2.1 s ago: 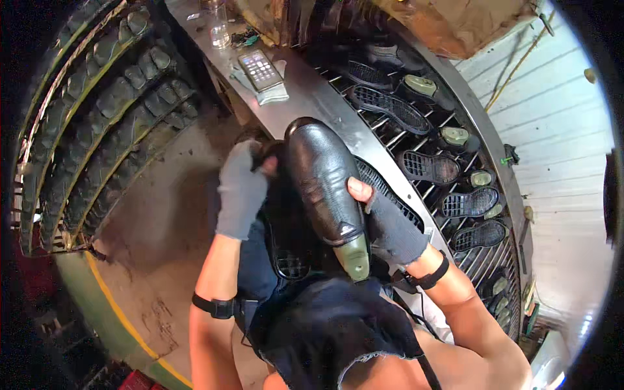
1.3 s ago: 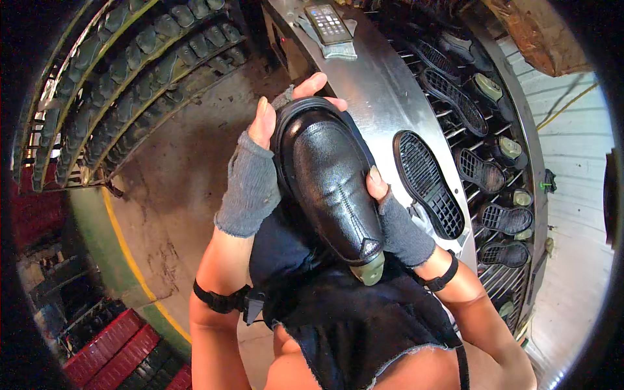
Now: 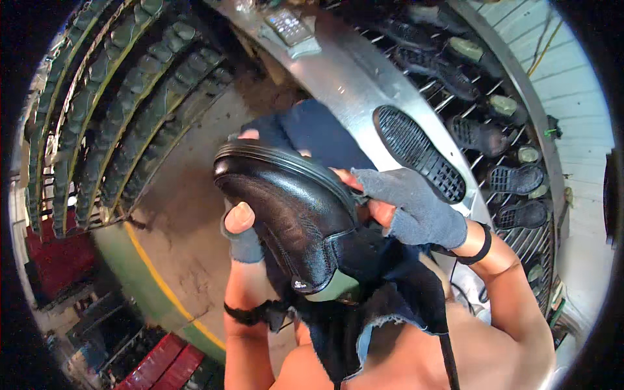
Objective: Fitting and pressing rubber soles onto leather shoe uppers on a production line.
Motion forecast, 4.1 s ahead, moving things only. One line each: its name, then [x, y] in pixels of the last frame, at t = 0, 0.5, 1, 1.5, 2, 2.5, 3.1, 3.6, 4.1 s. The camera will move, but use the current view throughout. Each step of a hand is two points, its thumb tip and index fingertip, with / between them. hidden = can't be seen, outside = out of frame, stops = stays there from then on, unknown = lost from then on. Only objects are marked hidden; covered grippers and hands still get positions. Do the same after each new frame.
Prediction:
black leather shoe upper on green last: [291, 222] [306, 177] [379, 179] [343, 194] [302, 155] [297, 125] [284, 117] [339, 158] [298, 204]
black rubber sole: [307, 168] [238, 145] [330, 165] [310, 182] [314, 180] [301, 147] [292, 147] [365, 120] [311, 170]
left hand: [227, 216]/[241, 132] [320, 153]/[231, 89] [369, 202]/[310, 148] [320, 221]/[335, 205] [305, 173]/[276, 146] [302, 161]/[282, 139] [285, 147]/[269, 118] [306, 198]/[241, 137] [226, 166]/[269, 151]
right hand: [366, 218]/[333, 169] [364, 223]/[354, 71] [404, 197]/[386, 167] [327, 144]/[319, 123] [315, 148]/[308, 131] [316, 149]/[316, 130] [284, 130]/[276, 112] [443, 72]/[345, 89] [353, 222]/[331, 189]

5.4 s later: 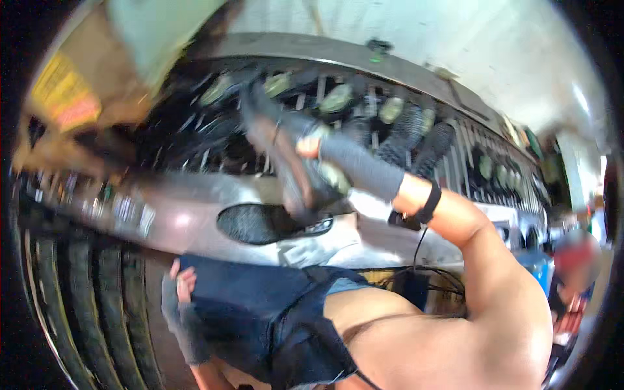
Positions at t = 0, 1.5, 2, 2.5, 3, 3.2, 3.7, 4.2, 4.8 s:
black rubber sole: [268, 223] [221, 288] [225, 297] [222, 302] [230, 310] [233, 313] [161, 325] [161, 328] [191, 339]
black leather shoe upper on green last: hidden hidden [459, 131] [334, 108] [205, 311] [205, 281] [208, 319] [212, 312] [212, 372]
left hand: [178, 277]/[179, 260] [171, 281]/[182, 273] [204, 298]/[190, 294] [179, 268]/[183, 244] [160, 319]/[162, 277] [182, 272]/[167, 265] [131, 324]/[139, 281] [133, 329]/[148, 278] outside/[150, 339]
right hand: [313, 151]/[300, 151] [308, 153]/[311, 124] [453, 127]/[448, 129] [367, 108]/[355, 108] [206, 294]/[210, 300] [203, 263]/[208, 270] [201, 295]/[205, 309] [206, 292]/[216, 308] [223, 327]/[228, 308]

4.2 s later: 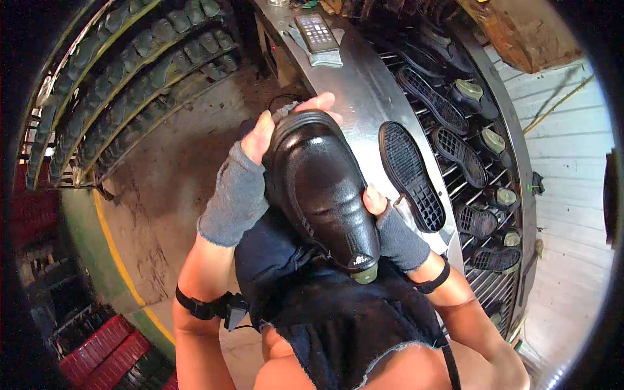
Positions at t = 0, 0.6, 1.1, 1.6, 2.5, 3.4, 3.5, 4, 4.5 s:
black rubber sole: [283, 146] [264, 187] [329, 164] [259, 122] [347, 187] [307, 232] [300, 180] [296, 158] [334, 179]
black leather shoe upper on green last: [327, 195] [263, 247] [316, 226] [332, 160] [361, 234] [293, 150] [297, 129] [294, 112] [376, 176]
left hand: [257, 103]/[320, 96] [196, 262]/[226, 134] [293, 232]/[322, 155] [326, 156]/[242, 82] [303, 223]/[308, 177] [299, 221]/[301, 188] [296, 179]/[287, 147] [295, 146]/[285, 119] [372, 198]/[363, 119]
right hand: [365, 180]/[325, 194] [317, 217]/[338, 207] [378, 201]/[365, 148] [343, 252]/[373, 145] [354, 188]/[340, 156] [328, 222]/[326, 198] [315, 175]/[318, 156] [303, 132]/[306, 112] [396, 132]/[362, 149]

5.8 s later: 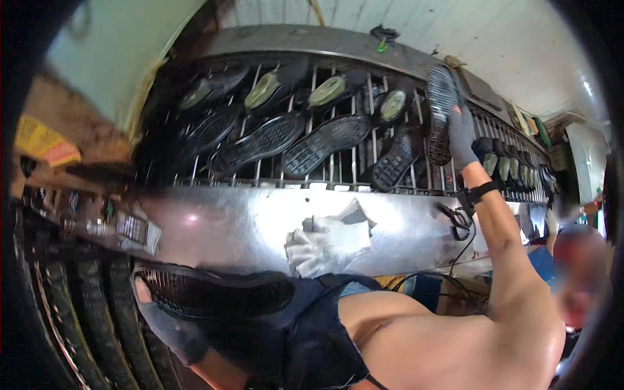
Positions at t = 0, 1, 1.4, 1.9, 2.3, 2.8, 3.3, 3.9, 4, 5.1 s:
black rubber sole: [215, 292] [232, 309] [253, 334] [238, 323] [230, 317] [189, 341] [187, 339] [221, 354] [222, 351] [175, 366]
black leather shoe upper on green last: hidden [474, 108] [305, 144] [231, 336] [225, 303] [230, 338] [226, 357] [245, 389] [247, 388] [195, 377]
black rubber sole: [442, 115] [262, 237] stops
left hand: [145, 279]/[156, 260] [204, 306]/[196, 293] [186, 302]/[183, 274] [173, 333]/[168, 303] [179, 307]/[168, 298] [155, 352]/[161, 314] [179, 383]/[166, 325] outside/[195, 360] outside/[198, 356] [178, 373]/[139, 365]
right hand: [454, 112]/[451, 113] [468, 106]/[464, 106] [356, 147]/[343, 135] [230, 325]/[238, 328] [216, 290]/[223, 295] [221, 321]/[229, 332] [224, 325]/[236, 338] [249, 362]/[227, 345] [254, 364]/[227, 348] [231, 389]/[167, 326]

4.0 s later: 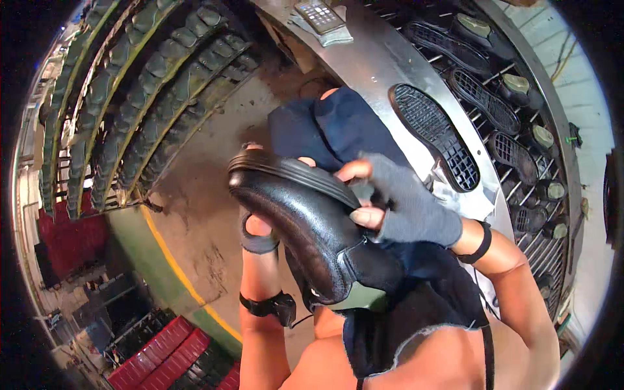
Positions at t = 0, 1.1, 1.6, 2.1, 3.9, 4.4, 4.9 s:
black rubber sole: [302, 175] [273, 124] [355, 148] [350, 173] [322, 177] [354, 122] [341, 159]
black leather shoe upper on green last: [310, 234] [347, 150] [402, 163] [386, 170] [307, 112] [318, 142] [325, 197]
left hand: [245, 237]/[290, 150] [331, 119]/[246, 65] [389, 201]/[332, 145] [336, 201]/[355, 189] [314, 147]/[304, 100] [264, 182]/[275, 137] [248, 167]/[320, 136]
right hand: [356, 216]/[351, 174] [404, 213]/[391, 74] [426, 164]/[415, 139] [362, 127]/[346, 109] [329, 152]/[307, 106] [387, 173]/[361, 148] [364, 188]/[364, 140]

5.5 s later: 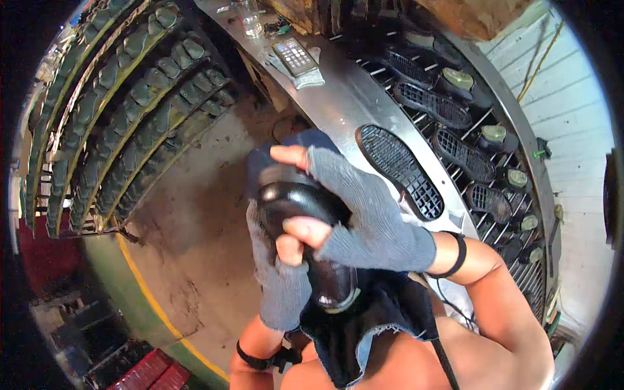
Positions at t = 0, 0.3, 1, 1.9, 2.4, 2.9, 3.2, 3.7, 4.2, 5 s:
black rubber sole: [288, 175] [313, 217] hidden hidden hidden hidden hidden hidden hidden hidden
black leather shoe upper on green last: [307, 224] [338, 194] [524, 291] hidden hidden hidden hidden hidden hidden hidden
black rubber sole: [400, 171] [400, 171] [394, 179] [329, 209] [316, 257] [312, 206] [269, 158] [278, 153] [277, 161] [330, 168]
black leather shoe upper on green last: [531, 253] [531, 253] [531, 253] [529, 176] [328, 212] [382, 171] [331, 188] [325, 200] [284, 212] [321, 230]
left hand: [271, 212]/[266, 186] [283, 180]/[276, 163] [355, 145]/[346, 129] [310, 152]/[294, 123] [263, 172]/[303, 142] [272, 145]/[303, 135] [230, 123]/[273, 100] [245, 132]/[296, 102] [271, 235]/[237, 143] [314, 228]/[307, 141]
right hand: [296, 224]/[280, 145] [355, 206]/[353, 170] [523, 284]/[529, 286] [536, 201]/[525, 194] [362, 202]/[334, 211] [414, 163]/[374, 172] [368, 165]/[324, 187] [356, 175]/[325, 186] [317, 188]/[317, 226] [372, 185]/[360, 124]

